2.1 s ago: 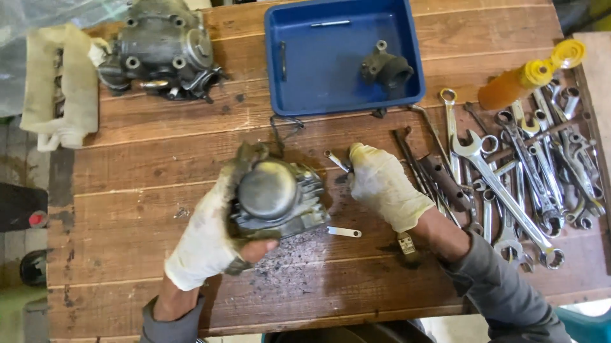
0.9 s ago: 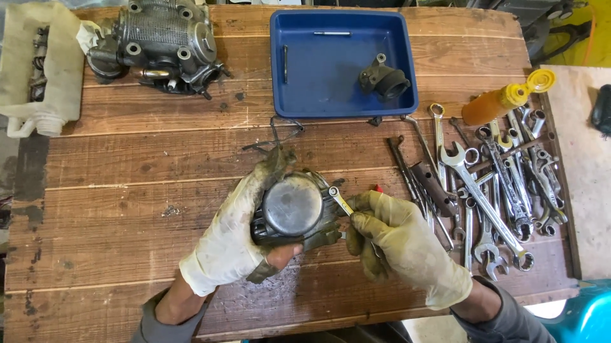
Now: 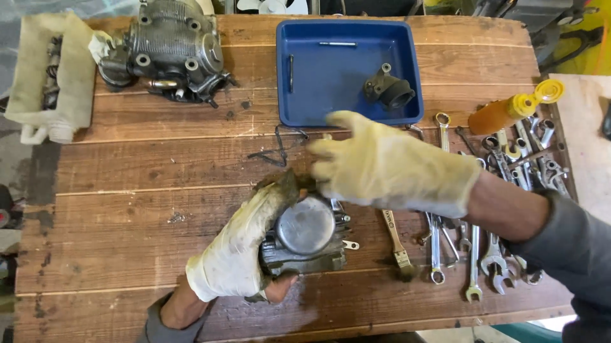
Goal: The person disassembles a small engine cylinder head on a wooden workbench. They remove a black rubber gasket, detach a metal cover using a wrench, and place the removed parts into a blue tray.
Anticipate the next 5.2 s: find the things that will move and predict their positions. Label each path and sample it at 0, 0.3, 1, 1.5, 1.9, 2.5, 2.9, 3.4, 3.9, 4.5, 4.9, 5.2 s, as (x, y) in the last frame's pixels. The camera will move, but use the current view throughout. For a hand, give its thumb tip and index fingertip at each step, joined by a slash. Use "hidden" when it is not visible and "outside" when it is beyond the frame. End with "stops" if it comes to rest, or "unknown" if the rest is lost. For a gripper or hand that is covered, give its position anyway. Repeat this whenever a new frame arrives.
small combination wrench: (333, 198) (349, 170) (368, 257) (351, 207) (378, 242) (367, 251) (367, 255) (363, 248) (362, 253) (361, 244) (360, 242) (358, 239)
short cover bolt: (340, 209) (340, 209) (349, 214) (353, 218) (344, 215) stops
left hand: (298, 277)/(295, 187) (299, 275)/(294, 186) (298, 271)/(298, 191) (299, 278)/(297, 189) (297, 277)/(294, 186) (298, 277)/(292, 188) (298, 276)/(293, 190) (292, 293)/(287, 183) (281, 302)/(284, 175) (260, 235)/(269, 195) (269, 235)/(271, 197) (262, 230)/(264, 192)
right hand: (370, 190)/(321, 134) (368, 173)/(349, 169) (351, 232)/(345, 250) (365, 169)/(377, 193) (350, 221)/(350, 207) (352, 217)/(353, 214) (351, 225)/(344, 205) (356, 224)/(346, 208) (368, 224)/(350, 209) (358, 220)/(350, 205) (356, 221)/(355, 214) (351, 224)/(352, 205)

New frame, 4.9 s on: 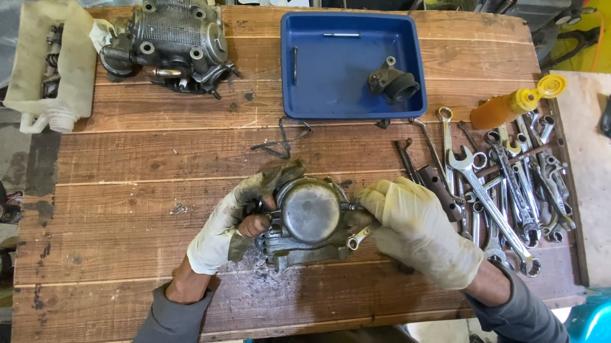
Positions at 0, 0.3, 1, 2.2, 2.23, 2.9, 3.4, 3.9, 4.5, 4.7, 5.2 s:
left hand: (273, 226)/(275, 189) (265, 221)/(267, 184) (257, 204)/(259, 181) (258, 206)/(260, 181) (257, 206)/(260, 181) (259, 222)/(264, 182) (257, 223)/(269, 193) (260, 221)/(274, 207) (260, 218)/(276, 208) (263, 215)/(276, 201) (262, 199)/(271, 178)
right hand: (358, 214)/(358, 206) (353, 217)/(355, 198) (352, 217)/(355, 201) (357, 211)/(354, 203) (359, 214)/(354, 204) (355, 217)/(354, 208) (357, 214)/(356, 202) (373, 216)/(358, 209) (348, 215)/(355, 207) (348, 215)/(349, 204) (359, 218)/(356, 205)

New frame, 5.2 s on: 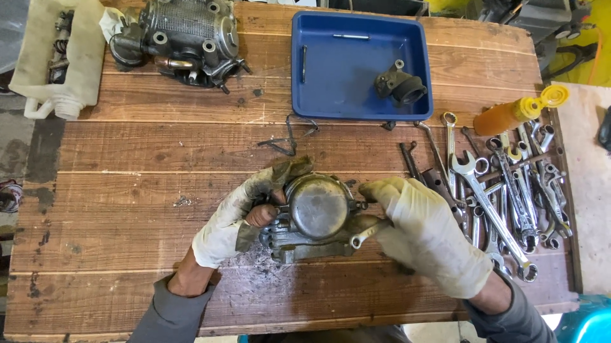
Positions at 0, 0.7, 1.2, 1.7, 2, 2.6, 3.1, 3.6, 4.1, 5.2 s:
small engine cylinder head with round metal cover: (316, 215) (313, 217) (310, 220) (313, 217) (302, 219) (280, 217) (293, 233) (280, 250) (270, 224) (272, 224)
small combination wrench: (368, 233) (374, 252) (389, 115) (366, 80) (336, 152) (337, 201) (364, 196) (303, 176) (326, 253) (310, 265)
short cover bolt: (363, 205) hidden hidden hidden (366, 81) stops
left hand: (270, 192)/(279, 171) (265, 214)/(271, 176) (266, 219)/(270, 178) (272, 221)/(272, 180) (261, 243)/(282, 195) (294, 275)/(250, 191) (279, 285)/(251, 189) (312, 298)/(237, 220) (300, 264)/(226, 201) (306, 262)/(219, 196)
right hand: (365, 213)/(363, 200) (384, 221)/(356, 203) (374, 124)/(376, 108) (360, 92)/(373, 72) (365, 164)/(348, 150) (325, 263)/(331, 194) (315, 219)/(329, 188) (283, 212)/(268, 187) (335, 271)/(327, 268) (310, 271)/(279, 274)

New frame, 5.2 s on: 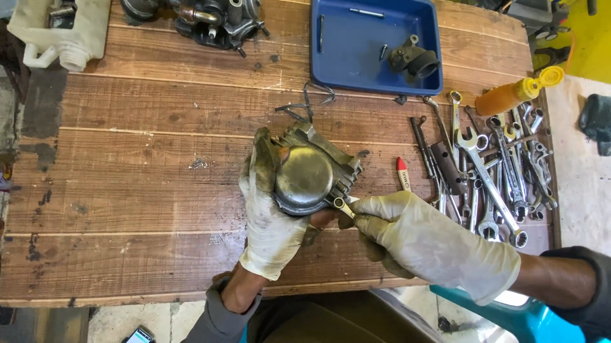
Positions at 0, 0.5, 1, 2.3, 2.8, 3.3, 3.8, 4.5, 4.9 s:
small engine cylinder head with round metal cover: (310, 175) (303, 172) (309, 170) (313, 165) stops
small combination wrench: (350, 212) (341, 202) (338, 208) (342, 219) (338, 225) (335, 225) (339, 225) (343, 213) (339, 233)
short cover bolt: (339, 202) (334, 209) hidden (337, 185) hidden hidden hidden (338, 184) hidden
left hand: (340, 215)/(261, 144) (329, 220)/(280, 145) (332, 214)/(264, 139) (334, 213)/(270, 135) (334, 210)/(271, 133) stops
right hand: (352, 217)/(318, 222) (385, 185)/(362, 191) (340, 216)/(333, 191) (332, 207)/(336, 200) (347, 213)/(333, 195) (347, 212)/(329, 194) (359, 203)/(324, 197) (325, 209)/(332, 195) (363, 210)/(320, 199)

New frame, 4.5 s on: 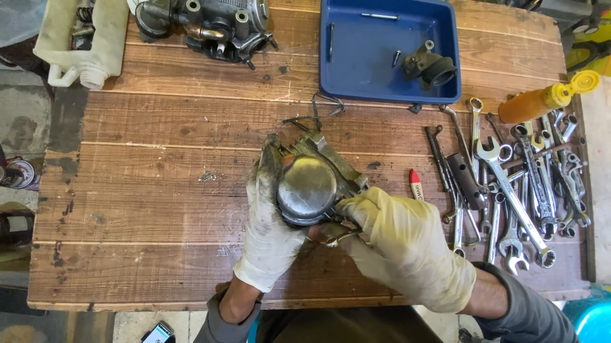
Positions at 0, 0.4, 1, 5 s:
small combination wrench: (342, 237) (339, 256) (341, 253) hidden
right hand: (324, 231)/(331, 218) (365, 232)/(320, 220) (339, 235)/(330, 219) unknown

